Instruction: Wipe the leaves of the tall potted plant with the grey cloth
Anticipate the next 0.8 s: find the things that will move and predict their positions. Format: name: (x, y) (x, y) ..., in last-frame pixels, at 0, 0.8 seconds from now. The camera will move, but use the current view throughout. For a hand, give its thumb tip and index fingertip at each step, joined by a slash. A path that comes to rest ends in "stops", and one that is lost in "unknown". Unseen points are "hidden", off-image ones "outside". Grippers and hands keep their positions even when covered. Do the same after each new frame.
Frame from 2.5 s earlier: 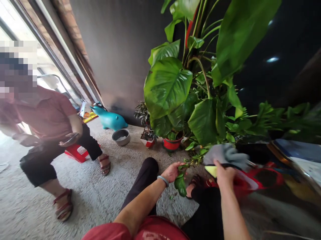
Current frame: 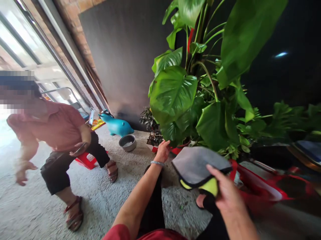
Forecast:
grey and yellow cloth: (200, 169) (250, 128)
left hand: (172, 140)/(170, 140) (180, 144)/(177, 146)
right hand: (206, 162)/(207, 159) (246, 140)/(252, 137)

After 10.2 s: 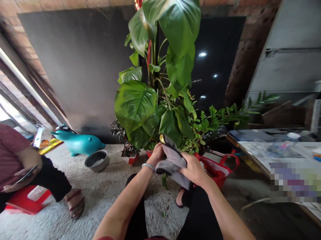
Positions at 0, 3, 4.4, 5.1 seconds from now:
grey and yellow cloth: (173, 162) (231, 154) (180, 174) (181, 176)
left hand: (169, 142)/(166, 145) (173, 176)/(173, 170) (169, 172)/(169, 172) (167, 173)/(169, 172)
right hand: (183, 165)/(181, 160) (229, 150)/(229, 150) (179, 171)/(186, 169) (184, 173)/(189, 172)

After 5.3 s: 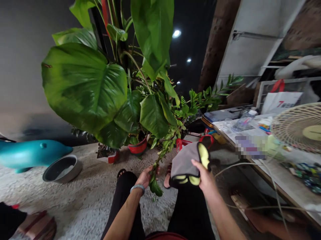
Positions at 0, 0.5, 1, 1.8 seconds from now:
grey and yellow cloth: (189, 164) (175, 173) (162, 171) (188, 158)
right hand: (190, 159)/(195, 158) (178, 167)/(182, 162) (164, 167)/(168, 161) (188, 153)/(193, 147)

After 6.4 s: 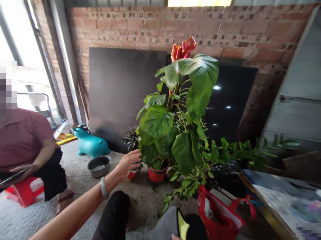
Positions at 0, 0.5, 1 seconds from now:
grey and yellow cloth: hidden (199, 128) (213, 136)
left hand: (141, 152)/(140, 149) (151, 148)/(152, 141) (154, 144)/(153, 146)

